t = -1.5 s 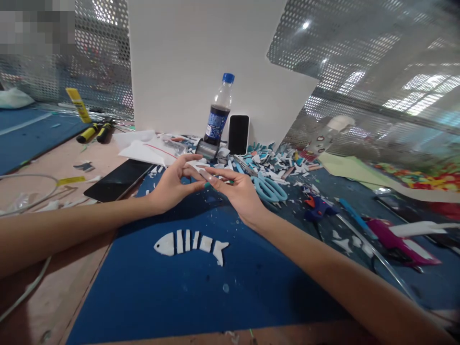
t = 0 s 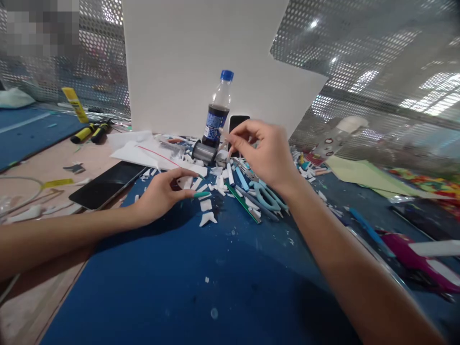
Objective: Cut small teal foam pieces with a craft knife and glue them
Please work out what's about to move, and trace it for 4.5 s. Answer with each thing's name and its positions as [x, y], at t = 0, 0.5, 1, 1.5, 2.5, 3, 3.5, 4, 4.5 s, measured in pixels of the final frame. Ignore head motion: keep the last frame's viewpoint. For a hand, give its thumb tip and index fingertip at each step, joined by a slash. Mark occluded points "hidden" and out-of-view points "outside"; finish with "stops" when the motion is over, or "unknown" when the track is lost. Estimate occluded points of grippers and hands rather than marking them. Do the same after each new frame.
white segmented foam fish: [200, 187] [198, 185] [198, 186] [196, 191] [194, 192] stops
left hand: [197, 191]/[197, 178] [197, 189]/[201, 177] [200, 192]/[200, 178] [201, 196]/[197, 186] [200, 196]/[196, 187] stops
right hand: [224, 134]/[229, 146] [201, 166]/[206, 170] [204, 165]/[212, 172] [192, 179]/[202, 188] [191, 178]/[199, 184] [190, 180]/[200, 182] [186, 183]/[197, 181] stops

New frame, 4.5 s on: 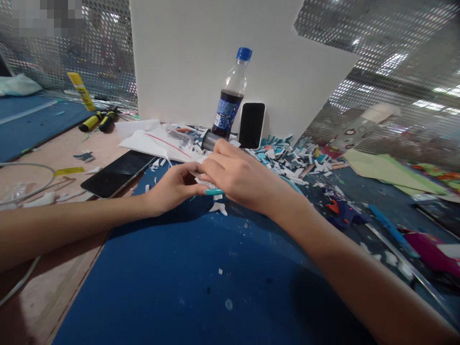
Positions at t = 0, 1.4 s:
right hand: [199, 176]/[210, 175] [204, 171]/[198, 166]

